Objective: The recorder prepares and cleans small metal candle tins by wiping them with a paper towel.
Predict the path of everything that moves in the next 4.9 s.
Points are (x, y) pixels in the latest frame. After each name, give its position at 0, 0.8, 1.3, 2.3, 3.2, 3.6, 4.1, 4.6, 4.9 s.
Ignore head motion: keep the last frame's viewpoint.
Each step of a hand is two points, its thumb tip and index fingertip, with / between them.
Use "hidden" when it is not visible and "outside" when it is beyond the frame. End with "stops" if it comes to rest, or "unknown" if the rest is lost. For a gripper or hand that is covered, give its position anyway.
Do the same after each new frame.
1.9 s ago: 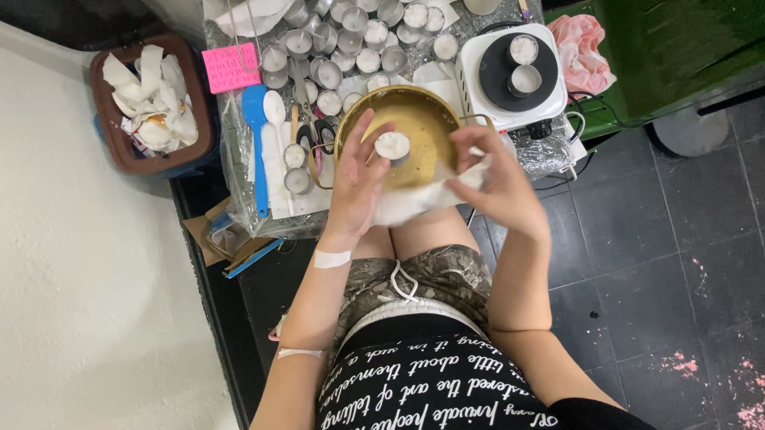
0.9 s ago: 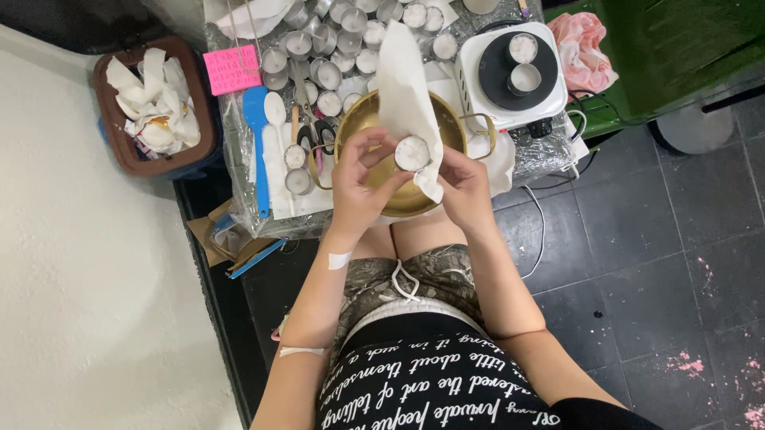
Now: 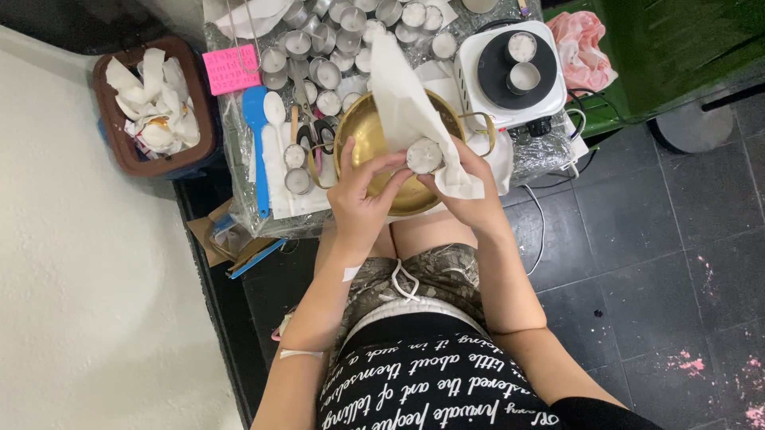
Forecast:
small metal candle tin with white wax: (423, 155) (435, 152) (423, 157) (402, 160) (409, 153) (417, 158) (405, 157) (411, 158) (424, 154)
white paper towel: (415, 117) (414, 151) (406, 163) (390, 179) (390, 165) (393, 171) (389, 172) (363, 158) (364, 149)
left hand: (408, 170)/(395, 157) (398, 165)/(402, 156) (414, 186)/(410, 160) (390, 182)/(378, 167) (392, 176)/(380, 146) (392, 173)/(386, 149) (395, 179)/(390, 153) (372, 167)/(365, 149) (369, 165)/(338, 122)
right hand: (418, 177)/(427, 132) (445, 168)/(437, 150) (429, 178)/(429, 142) (415, 174)/(412, 144) (411, 176)/(406, 135) (408, 174)/(418, 129) (408, 174)/(412, 140) (417, 175)/(412, 143) (437, 167)/(424, 135)

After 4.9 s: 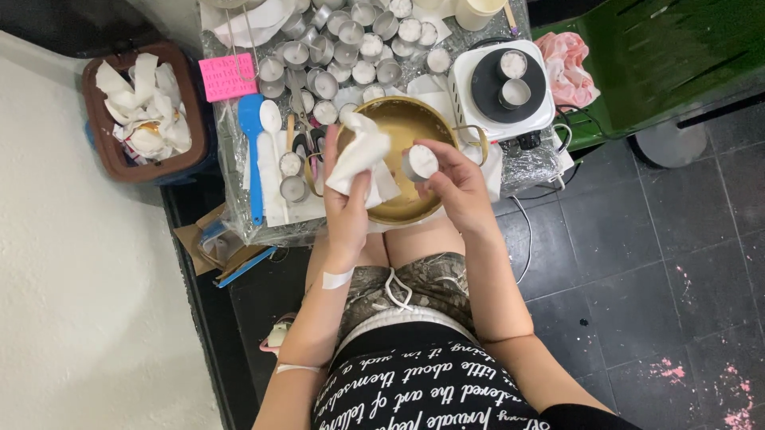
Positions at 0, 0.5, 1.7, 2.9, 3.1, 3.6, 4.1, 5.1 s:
small metal candle tin with white wax: (420, 162) (415, 164) (410, 180) (380, 170) (386, 171) (399, 173) (399, 178) (405, 172)
white paper towel: (361, 158) (374, 194) (399, 213) (376, 207) (377, 207) (380, 205) (371, 209) (369, 197)
left hand: (365, 173)/(335, 131) (373, 178)/(359, 144) (406, 200)/(406, 161) (382, 189)/(369, 155) (387, 191)/(374, 157) (390, 189)/(384, 156) (386, 197)/(386, 167) (367, 179)/(352, 138)
right hand: (433, 176)/(419, 145) (419, 183)/(423, 149) (431, 173)/(417, 152) (421, 163)/(419, 140) (424, 162)/(423, 139) (398, 194)/(398, 150) (400, 199)/(395, 158) (399, 191)/(408, 156)

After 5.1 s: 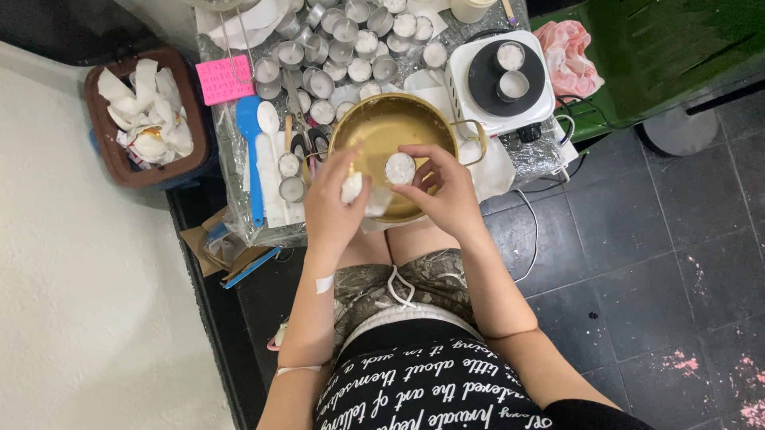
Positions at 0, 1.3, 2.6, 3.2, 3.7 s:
small metal candle tin with white wax: (400, 168) (391, 171) (390, 174) (372, 165) (276, 133)
white paper towel: (365, 195) (377, 203) (378, 202) (343, 199) (216, 196)
left hand: (363, 177)/(346, 136) (392, 191)/(383, 154) (389, 195)/(372, 178) (353, 194)/(337, 171) (186, 208)/(197, 185)
right hand: (396, 188)/(404, 152) (394, 194)/(394, 154) (404, 190)/(408, 170) (370, 188)/(369, 143) (282, 143)/(274, 119)

